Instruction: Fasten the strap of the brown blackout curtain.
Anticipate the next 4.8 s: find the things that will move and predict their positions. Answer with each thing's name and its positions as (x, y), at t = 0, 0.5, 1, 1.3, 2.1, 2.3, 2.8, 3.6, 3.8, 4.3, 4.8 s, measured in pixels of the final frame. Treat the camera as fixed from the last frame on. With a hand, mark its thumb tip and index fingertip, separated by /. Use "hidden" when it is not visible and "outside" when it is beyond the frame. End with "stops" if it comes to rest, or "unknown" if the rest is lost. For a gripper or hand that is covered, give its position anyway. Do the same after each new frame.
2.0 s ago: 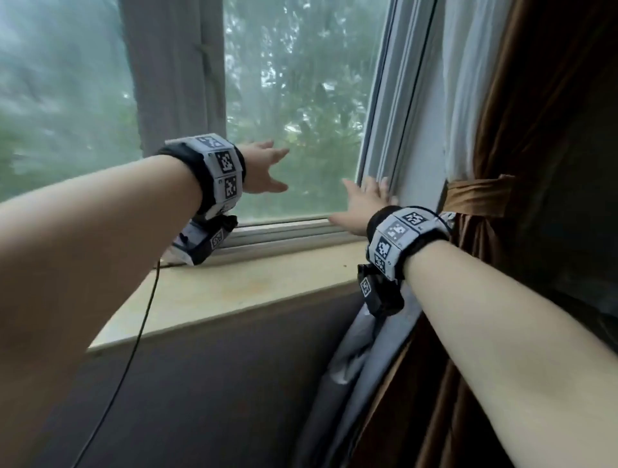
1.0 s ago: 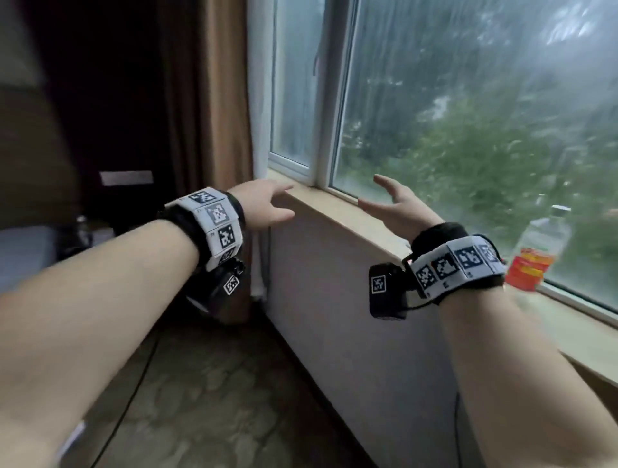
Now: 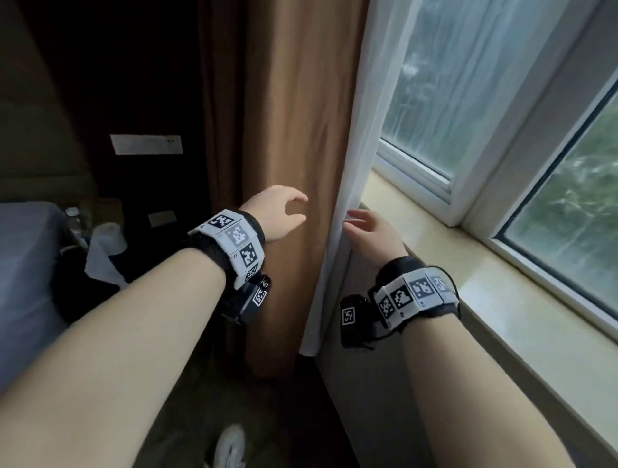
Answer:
brown blackout curtain: (285, 164) (249, 95) (234, 77) (237, 92) (196, 68) (202, 63) (207, 64) (210, 58) (209, 55) (216, 56) (226, 66)
white sheer curtain: (352, 178) (352, 178) (352, 178) (352, 178) (307, 150) (301, 149) (296, 152) (295, 140) (296, 141) (301, 142) (310, 149)
left hand: (303, 214)/(306, 197) (294, 155)/(285, 132) (285, 144)/(289, 129) (286, 132)/(278, 132) (239, 134)/(232, 142) (268, 105)/(258, 127) (243, 105)/(236, 123) (261, 99)/(253, 124) (266, 118)/(256, 133) (272, 124)/(261, 135) (270, 117)/(261, 133)
right hand: (342, 223)/(345, 210) (318, 158)/(329, 152) (307, 181)/(299, 169) (314, 159)/(358, 143) (292, 146)/(291, 154) (264, 157)/(262, 161) (306, 140)/(342, 123) (253, 134)/(248, 148) (249, 137)/(255, 158) (251, 140)/(250, 152) (360, 134)/(377, 124)

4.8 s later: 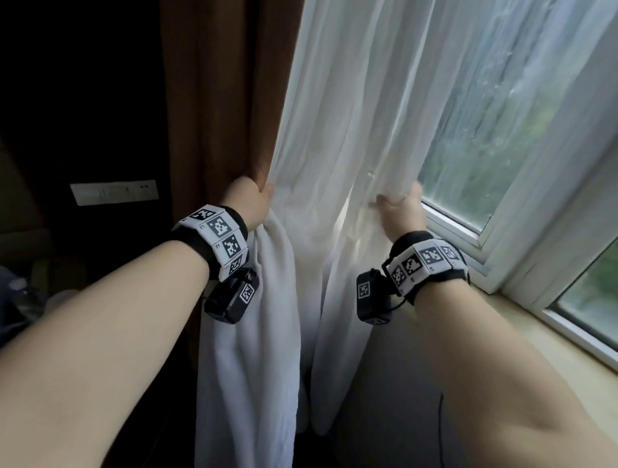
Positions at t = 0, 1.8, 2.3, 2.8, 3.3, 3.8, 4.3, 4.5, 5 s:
brown blackout curtain: (220, 150) hidden (214, 131) (205, 129) (209, 130) (190, 131) (171, 133) (180, 130) (178, 123)
white sheer curtain: (319, 212) (304, 207) (306, 206) (290, 198) (284, 201) (255, 201) (243, 202) (247, 203) (251, 195)
right hand: (382, 195)/(400, 181) (256, 217)/(240, 207) (280, 213)/(269, 215) (335, 188)/(335, 194) (300, 221)/(358, 215) (286, 193)/(320, 175) (289, 185)/(287, 189) (284, 179)/(281, 180) (210, 204)/(203, 208)

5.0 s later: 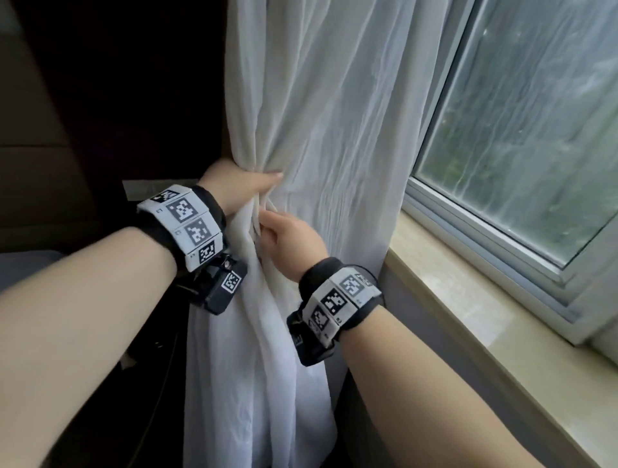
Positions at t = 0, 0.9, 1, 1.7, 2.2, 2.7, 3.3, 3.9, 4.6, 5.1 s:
brown blackout curtain: (228, 131) (225, 119) (231, 124) (244, 138) (221, 126) (219, 124) (218, 118) (211, 121) (211, 111) (212, 128)
white sheer curtain: (299, 212) (294, 199) (299, 203) (303, 200) (283, 206) (279, 198) (273, 189) (276, 189) (270, 183) (262, 194)
left hand: (292, 168)/(270, 182) (264, 139)/(248, 140) (273, 141)/(257, 143) (322, 166)/(303, 176) (241, 161)/(239, 162) (248, 162)/(245, 158) (251, 159)/(251, 161) (245, 165)/(241, 165) (264, 175)/(264, 171) (240, 176)/(235, 173)
right hand: (257, 222)/(248, 224) (354, 209)/(356, 218) (363, 212)/(366, 224) (278, 214)/(286, 218) (344, 194)/(368, 192) (331, 184)/(328, 181) (285, 189)/(283, 177) (324, 164)/(326, 166) (260, 181)/(248, 179) (236, 137)/(239, 155)

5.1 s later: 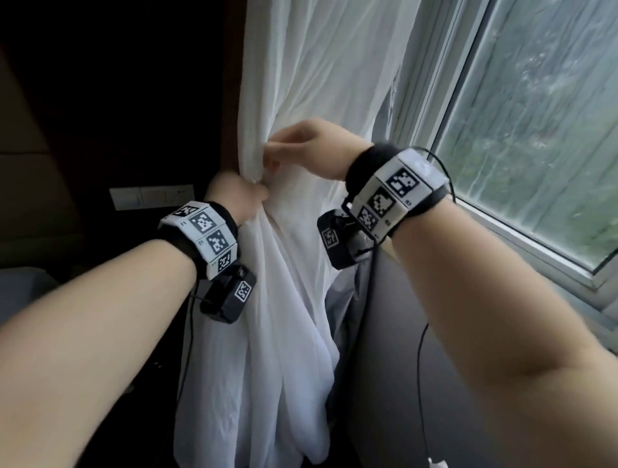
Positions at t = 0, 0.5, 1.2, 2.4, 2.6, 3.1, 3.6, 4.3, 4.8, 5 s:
brown blackout curtain: (230, 135) (235, 139) (249, 144) (364, 186) (359, 191) (351, 179) (372, 195) (368, 196) (365, 191) (359, 193)
white sheer curtain: (290, 207) (299, 215) (297, 213) (478, 255) (462, 253) (448, 247) (439, 380) (411, 369) (455, 289) (429, 376)
left hand: (262, 188)/(254, 184) (264, 193)/(257, 190) (295, 200)/(292, 206) (360, 194)/(352, 215) (355, 200)/(342, 219) (413, 259)/(417, 230) (388, 241)/(409, 220) (325, 181)/(315, 181) (404, 277)/(419, 262) (403, 286)/(409, 275)
right hand: (266, 147)/(267, 166) (343, 193)/(332, 197) (349, 219)/(364, 198) (458, 221)/(461, 219) (455, 219)/(456, 221) (464, 195)/(428, 206) (479, 230)/(486, 220) (448, 221)/(453, 216) (444, 195)/(446, 199) (443, 214)/(466, 205)

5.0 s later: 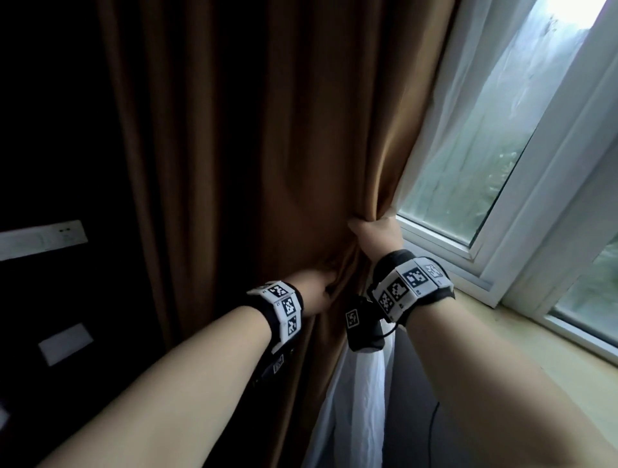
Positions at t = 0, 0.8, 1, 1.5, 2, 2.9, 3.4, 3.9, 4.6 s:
brown blackout curtain: (270, 207) (273, 209) (272, 211) (265, 199) (261, 196) (253, 191) (233, 182) (231, 167) (241, 175)
white sheer curtain: (362, 371) (330, 355) (333, 352) (331, 345) (347, 271) (332, 325) (316, 314) (315, 248) (317, 308)
left hand: (326, 291)/(332, 278) (236, 184)/(195, 168) (219, 174)/(210, 182) (279, 208)/(288, 197) (324, 262)/(332, 244) (166, 197)/(116, 186) (151, 178)/(158, 187) (283, 218)/(296, 189) (261, 216)/(273, 216)
right hand: (349, 218)/(366, 207) (338, 210)/(346, 202) (342, 210)/(348, 205) (332, 207)/(340, 200) (309, 202)/(320, 196) (323, 199)/(330, 194) (333, 195)/(345, 190) (297, 182)/(313, 186) (315, 190)/(330, 184)

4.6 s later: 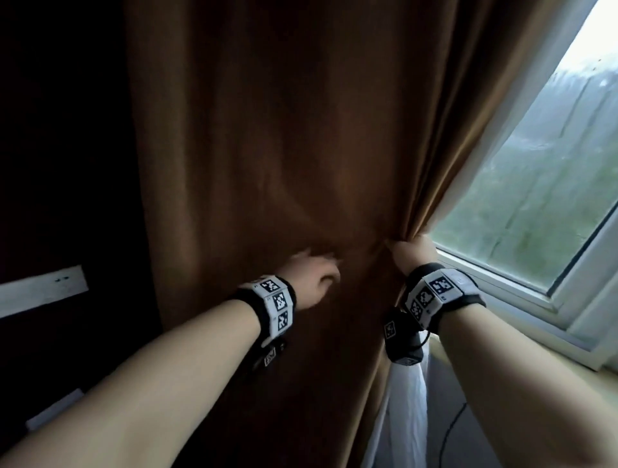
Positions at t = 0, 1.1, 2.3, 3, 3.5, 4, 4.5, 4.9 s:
brown blackout curtain: (295, 222) (279, 201) (272, 214) (270, 203) (284, 198) (278, 196) (276, 182) (283, 198)
white sheer curtain: (406, 386) (362, 347) (353, 356) (352, 354) (372, 360) (368, 320) (365, 314) (353, 333)
left hand: (331, 275)/(341, 273) (312, 262)/(326, 248) (163, 191)/(121, 183) (327, 231)/(333, 229) (347, 280)/(354, 260) (186, 204)/(137, 186) (183, 181)/(148, 173) (217, 193)/(219, 196)
right hand: (387, 241)/(399, 232) (344, 217)/(357, 214) (339, 222)/(354, 214) (336, 220)/(344, 211) (332, 226)/(340, 216) (351, 209)/(363, 202) (348, 208)/(370, 207) (345, 210)/(363, 207)

